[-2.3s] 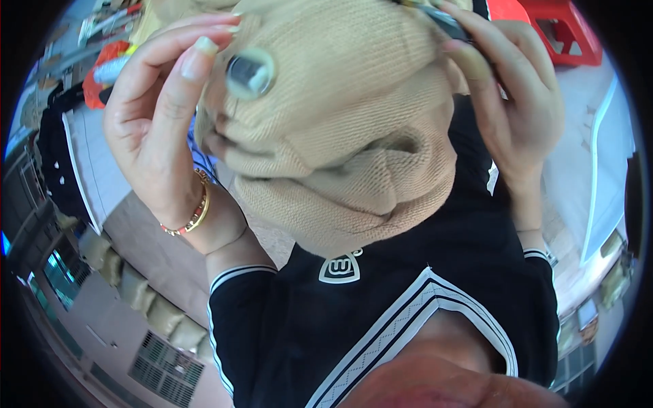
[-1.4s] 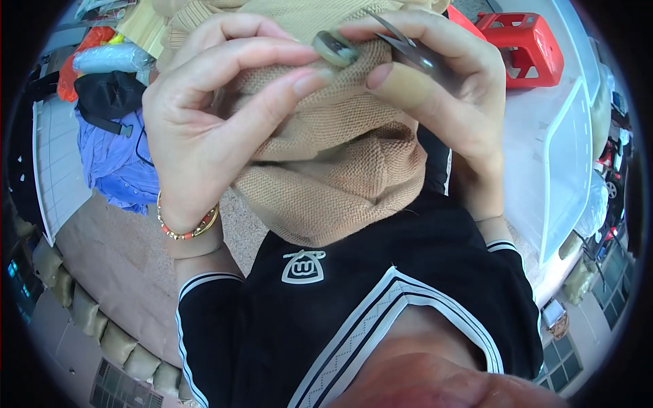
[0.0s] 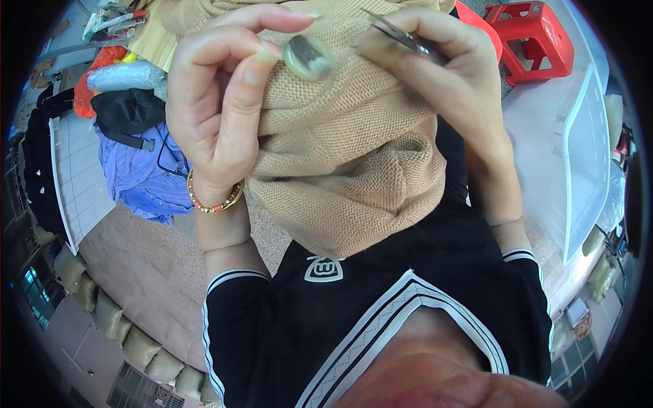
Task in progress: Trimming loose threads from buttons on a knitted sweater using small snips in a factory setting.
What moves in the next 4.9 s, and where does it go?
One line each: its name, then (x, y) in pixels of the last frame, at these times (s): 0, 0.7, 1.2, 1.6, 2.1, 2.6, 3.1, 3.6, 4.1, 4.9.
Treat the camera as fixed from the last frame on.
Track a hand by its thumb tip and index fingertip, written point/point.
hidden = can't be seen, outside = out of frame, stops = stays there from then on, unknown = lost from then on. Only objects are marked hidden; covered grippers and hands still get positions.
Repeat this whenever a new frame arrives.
small metal thread snips: (413, 42) (369, 66) (359, 40) (352, 31) (347, 27) (338, 30) (391, 36) (522, 36) (462, 51) (364, 90)
beige knitted button sweater: (345, 138) (341, 135) (347, 129) (347, 126) (345, 127) (349, 127) (325, 123) (300, 114) (335, 118) (342, 140)
left hand: (253, 47)/(258, 33) (261, 38)/(260, 25) (272, 25)/(268, 14) (282, 22)/(273, 12) (272, 24)/(270, 10) (280, 21)/(273, 10) (234, 78)/(246, 51) (178, 34)/(215, 18) (241, 53)/(254, 36) (289, 104)/(281, 59)
right hand: (386, 80)/(382, 45) (383, 93)/(358, 28) (398, 62)/(372, 17) (395, 54)/(374, 9) (375, 47)/(359, 6) (394, 42)/(370, 13) (371, 61)/(361, 29) (484, 29)/(481, 16) (421, 47)/(423, 22) (351, 82)/(331, 33)

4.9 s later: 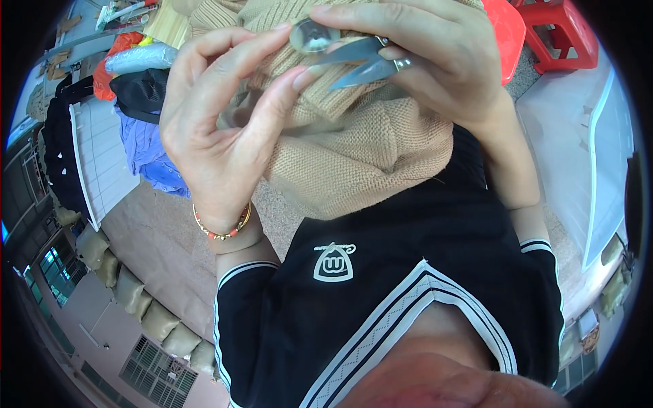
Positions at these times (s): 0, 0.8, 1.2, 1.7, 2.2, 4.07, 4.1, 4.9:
small metal thread snips: (375, 61) (377, 19) (385, 11) (396, 8) (341, 5) (450, 11) (447, 12) (495, 73)
beige knitted button sweater: (352, 117) (365, 105) (365, 105) (374, 102) (373, 110) (343, 58) (341, 59) (329, 90)
left hand: (295, 79)/(283, 32) (298, 44)/(280, 22) (295, 31)/(289, 17) (295, 16)/(273, 3) (272, 8)/outside (248, 35)/outside (252, 23)/outside (174, 112)/(175, 91)
right hand: (362, 54)/(332, 0) (361, 29)/outside (370, 34)/outside (424, 43)/outside (474, 66)/(467, 19) (438, 17)/(427, 10) (433, 17)/(426, 12) (474, 60)/(482, 52)

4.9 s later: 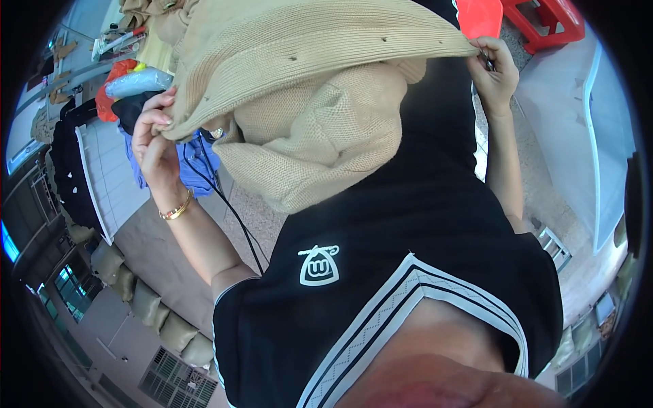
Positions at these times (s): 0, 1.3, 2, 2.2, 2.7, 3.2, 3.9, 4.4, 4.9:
small metal thread snips: (488, 61) (279, 71) (276, 89) (271, 93) (254, 98) (216, 114) (191, 140) (173, 123) (414, 39)
beige knitted button sweater: (311, 102) (301, 126) (279, 139) (276, 141) (269, 144) (276, 144) (237, 157) (268, 141) (338, 124)
left hand: (167, 138)/(166, 119) (238, 117)/(271, 101) (222, 140)/(229, 124) (220, 141)/(228, 114) (214, 141)/(229, 117) (217, 128)/(248, 113) (191, 158)/(208, 131) (185, 155)/(187, 126) (258, 126)/(246, 97)
right hand: (464, 49)/(472, 39) (293, 96)/(258, 48) (295, 116)/(259, 76) (291, 117)/(249, 83) (279, 118)/(246, 91) (233, 130)/(206, 99) (208, 143)/(179, 125) (203, 106)/(165, 100) (411, 69)/(403, 9)

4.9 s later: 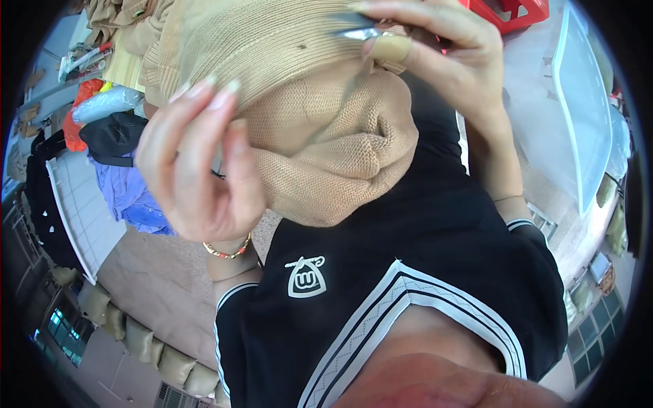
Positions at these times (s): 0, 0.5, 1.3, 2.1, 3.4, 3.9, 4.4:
small metal thread snips: (372, 28) (339, 46) (384, 64) (371, 57) outside (481, 16) (488, 42)
beige knitted button sweater: (311, 107) (317, 104) (320, 114) (318, 115) (282, 82) (225, 11) hidden
left hand: (237, 119)/(226, 89) (255, 100)/(254, 74) (181, 114)/(176, 100) (185, 112)/(179, 100) (239, 149)/(205, 74) unknown
right hand: (372, 54)/(361, 3) (346, 61)/(329, 19) (383, 84)/(377, 35) (376, 77)/(368, 27) (408, 16)/outside (475, 20)/(481, 10) (487, 47)/(489, 41)

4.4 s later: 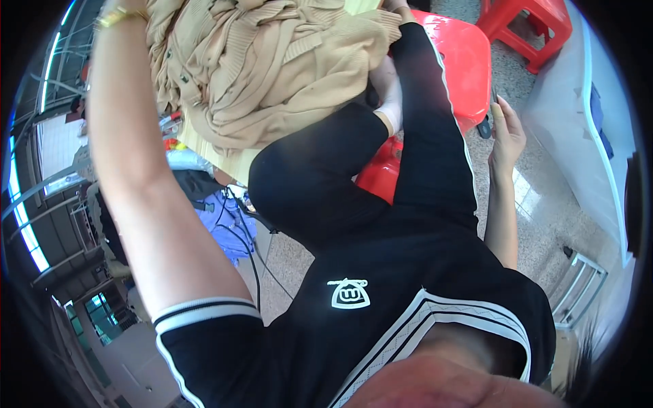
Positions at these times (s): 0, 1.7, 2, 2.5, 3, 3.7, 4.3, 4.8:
small metal thread snips: (495, 100) (379, 38) (343, 94) (405, 62) (401, 103) (281, 181) (257, 203) (248, 214)
beige knitted button sweater: (286, 71) (301, 100) (305, 98) (315, 109) (335, 150) (321, 158) (327, 161) (325, 168)
right hand: (494, 107)/(497, 97) (398, 53)/(387, 44) (334, 105)/(320, 81) (393, 83)/(381, 70) (393, 116)/(382, 108) (292, 198)/(267, 171) (258, 200)/(251, 189) (245, 205)/(248, 198)

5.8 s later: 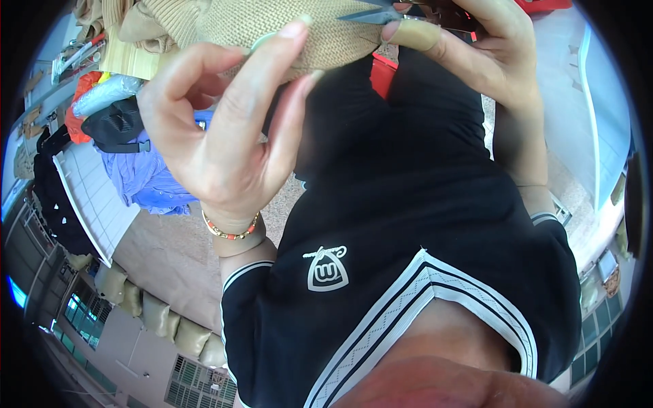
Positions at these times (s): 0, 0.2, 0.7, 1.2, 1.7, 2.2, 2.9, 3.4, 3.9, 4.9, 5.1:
small metal thread snips: (388, 14) (392, 21) (334, 37) (239, 60) outside (298, 8) (279, 22) (265, 31) (255, 29) outside (326, 6)
beige knitted button sweater: (311, 36) (307, 29) (246, 27) (189, 28) (233, 33) (219, 34) (211, 34) (202, 35) (207, 37) (247, 14) (230, 7)
left hand: (295, 81)/(282, 29) (291, 80)/(283, 40) (232, 89)/(224, 74) (194, 93)/(186, 78) (233, 82)/(172, 59) (198, 79)/(178, 60) (179, 84)/(188, 70) (195, 79)/(181, 63) (189, 78)/(195, 66) (216, 69)/(192, 48) (230, 67)/(213, 52)
right hand: (395, 39)/outside (403, 44)/outside (362, 65)/outside (265, 38)/(302, 12) (329, 27)/outside (326, 38)/outside (326, 44)/outside (326, 36)/outside (293, 38)/outside (363, 31)/outside (357, 40)/outside

